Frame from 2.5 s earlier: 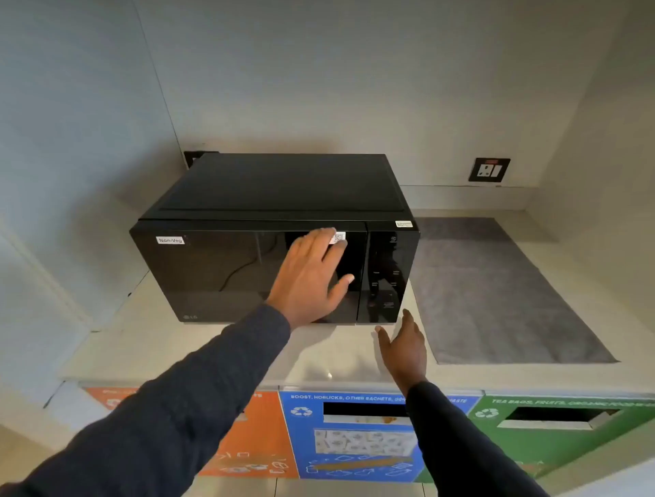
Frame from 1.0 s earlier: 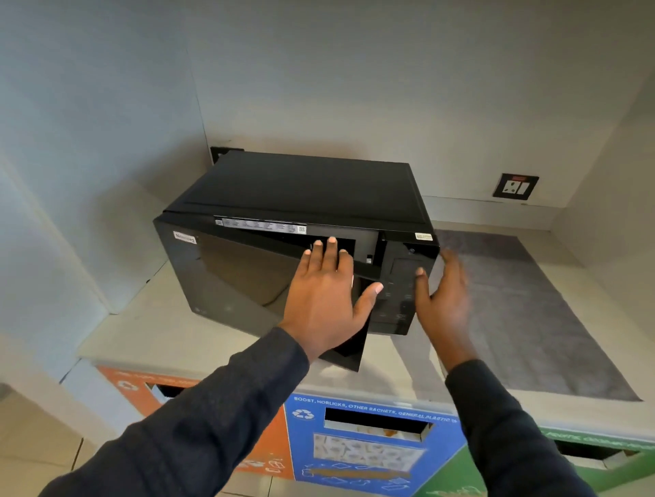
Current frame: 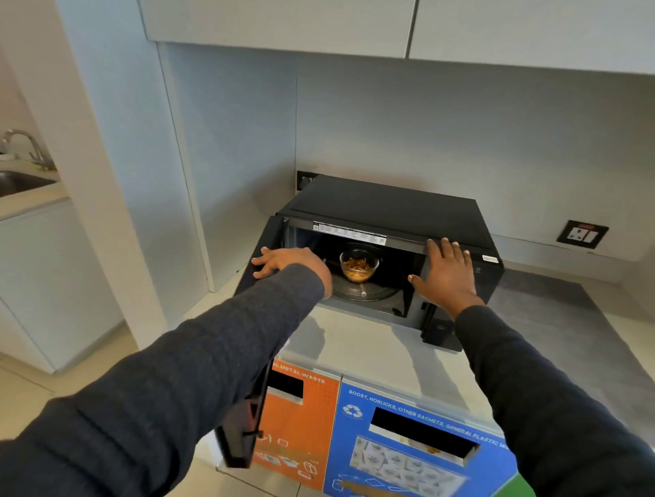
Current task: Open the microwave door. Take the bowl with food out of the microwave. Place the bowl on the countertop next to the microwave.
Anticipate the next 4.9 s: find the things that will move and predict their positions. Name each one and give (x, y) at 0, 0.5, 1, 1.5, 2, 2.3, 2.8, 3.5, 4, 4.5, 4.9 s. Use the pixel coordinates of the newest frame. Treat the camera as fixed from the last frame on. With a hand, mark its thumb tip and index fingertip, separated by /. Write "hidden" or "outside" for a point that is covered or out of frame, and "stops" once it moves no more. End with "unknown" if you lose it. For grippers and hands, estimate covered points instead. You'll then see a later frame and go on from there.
black microwave door: (249, 343) (204, 324) (215, 310) stops
glass bowl of orange food: (358, 266) (358, 266) (358, 266) (358, 266) (358, 266) (358, 268) (357, 275) (385, 318) (441, 332) (531, 356) (575, 359)
left hand: (309, 283)/(286, 250) (307, 299)/(269, 253) (341, 285)/(324, 280) (332, 258)/(332, 262) (334, 246)/(338, 253) (334, 246)/(337, 254) (340, 259)/(349, 261) (366, 309)/(371, 297) (420, 324)/(430, 310) (505, 344)/(507, 331) (547, 350)/(551, 336)
right hand: (411, 275)/(432, 240) (409, 269)/(435, 239) (381, 295)/(396, 288) (387, 275)/(385, 279) (386, 255)/(381, 261) (385, 251)/(379, 255) (389, 265)/(376, 262) (409, 322)/(412, 309) (472, 341)/(472, 324) (558, 366)/(561, 349) (596, 375)/(600, 359)

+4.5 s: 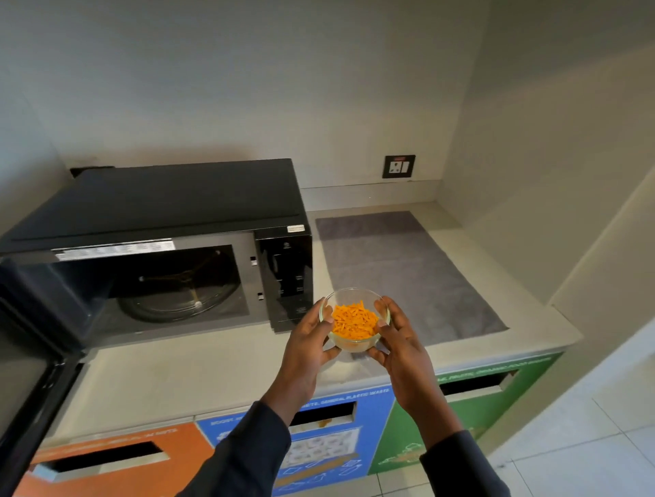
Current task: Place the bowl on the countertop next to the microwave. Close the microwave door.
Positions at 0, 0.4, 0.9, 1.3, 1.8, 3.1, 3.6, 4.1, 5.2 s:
black microwave door: (20, 384) (20, 384) (20, 384) (20, 384) (20, 384) (20, 384) (39, 436) (154, 377) (175, 299)
glass bowl of orange food: (354, 320) (398, 299) (401, 272) (400, 264) (401, 261) (391, 268) stops
left hand: (331, 315)/(333, 299) (378, 298)/(378, 282) (387, 268)/(377, 262) (388, 265)/(379, 256) (392, 265)/(372, 252) (76, 288)/(50, 259) outside (36, 325)/outside (191, 253)/(174, 213)
right hand: (379, 319)/(380, 299) (418, 304)/(418, 287) (418, 271)/(421, 263) (414, 263)/(418, 256) (413, 261)/(429, 257) (228, 278)/(250, 226) (231, 279)/(253, 228) (232, 279)/(257, 231) (255, 311)/(295, 278)

